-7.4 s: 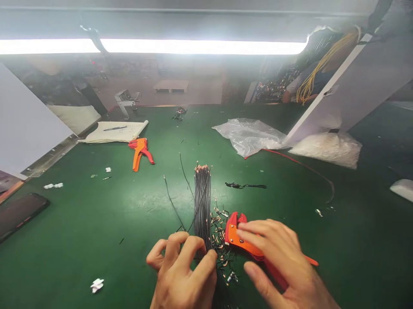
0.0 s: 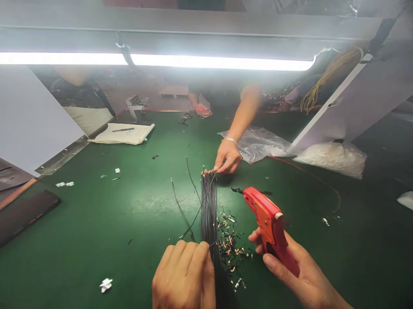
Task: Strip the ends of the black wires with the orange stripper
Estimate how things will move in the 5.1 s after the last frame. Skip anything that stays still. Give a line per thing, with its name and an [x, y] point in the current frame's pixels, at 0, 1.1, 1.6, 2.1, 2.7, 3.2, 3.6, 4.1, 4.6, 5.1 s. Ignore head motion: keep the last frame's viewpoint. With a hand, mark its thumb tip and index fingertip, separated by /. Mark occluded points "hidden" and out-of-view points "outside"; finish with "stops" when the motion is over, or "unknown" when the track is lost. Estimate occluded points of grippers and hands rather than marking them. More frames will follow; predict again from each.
orange and red wire stripper: [270, 225] [257, 249] [268, 236] [269, 236] [268, 240] [268, 243] [267, 245] [271, 245] [274, 243] [279, 236]
bundle of black wires: [210, 228] [210, 228] [210, 228] [210, 228] [210, 228] [210, 228] [210, 228] [210, 228] [211, 238] [209, 238]
single black wire: [212, 245] hidden [181, 224] hidden hidden [199, 202] [182, 200] hidden hidden hidden
single black wire: [181, 209] [181, 209] [181, 209] [181, 209] [181, 209] [181, 209] [178, 217] [199, 196] [203, 190] hidden
left hand: [201, 252]/[209, 251] [211, 260]/[218, 254] [178, 231]/[179, 231] [196, 185]/[188, 180] [200, 188]/[193, 183] [201, 202]/[193, 199] [181, 210]/[173, 205] [201, 206]/[194, 200] [217, 210]/[206, 208] [215, 216]/[208, 207]
right hand: [264, 251]/[252, 240] [268, 303]/[239, 268] [280, 284]/[245, 258] [284, 286]/[247, 259] [284, 295]/[244, 263] [285, 300]/[244, 264] [286, 303]/[244, 264] [288, 301]/[246, 266] [289, 300]/[250, 267] [293, 288]/[255, 261]

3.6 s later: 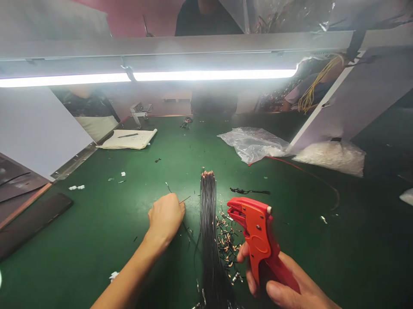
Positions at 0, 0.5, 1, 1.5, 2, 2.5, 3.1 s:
orange and red wire stripper: [259, 238] [262, 237] [264, 236] [269, 229] [305, 219] [311, 216] [309, 216]
bundle of black wires: [209, 233] [209, 233] [209, 234] [207, 233] [229, 239] [243, 265] [254, 259]
single black wire: [179, 215] [198, 195] [201, 189] hidden hidden hidden hidden
left hand: [182, 209]/[175, 204] [202, 205]/[195, 200] [216, 209]/[206, 207] [214, 215]/[208, 207] [240, 246]/[234, 235] [227, 219]/[219, 217] [259, 261]/[250, 268]
right hand: [271, 286]/[238, 256] [272, 284]/[240, 258] [274, 284]/[244, 259] [278, 274]/[248, 253] [317, 265]/[276, 243] [318, 259]/[279, 238] [319, 262]/[281, 239]

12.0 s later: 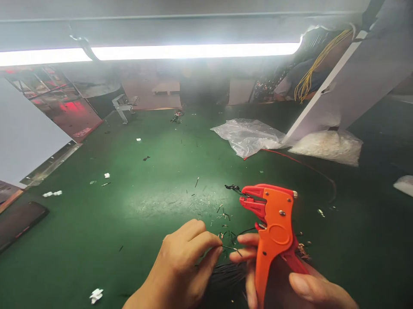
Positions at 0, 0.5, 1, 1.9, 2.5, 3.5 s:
orange and red wire stripper: [276, 230] [264, 231] [257, 225] [257, 226] [263, 237] [265, 238]
single black wire: [228, 248] [228, 255] [225, 245] [225, 245] [211, 222] [198, 211]
left hand: [213, 241]/[221, 249] [218, 246]/[221, 261] [212, 241]/[214, 254] [215, 241]/[216, 253] [206, 227]/[213, 232] [193, 226]/[197, 235]
right hand: [293, 277]/[245, 241] [289, 281]/[243, 256] [276, 257]/[233, 237] [272, 265]/[233, 248] [279, 290]/[225, 240] [258, 257]/[216, 235]

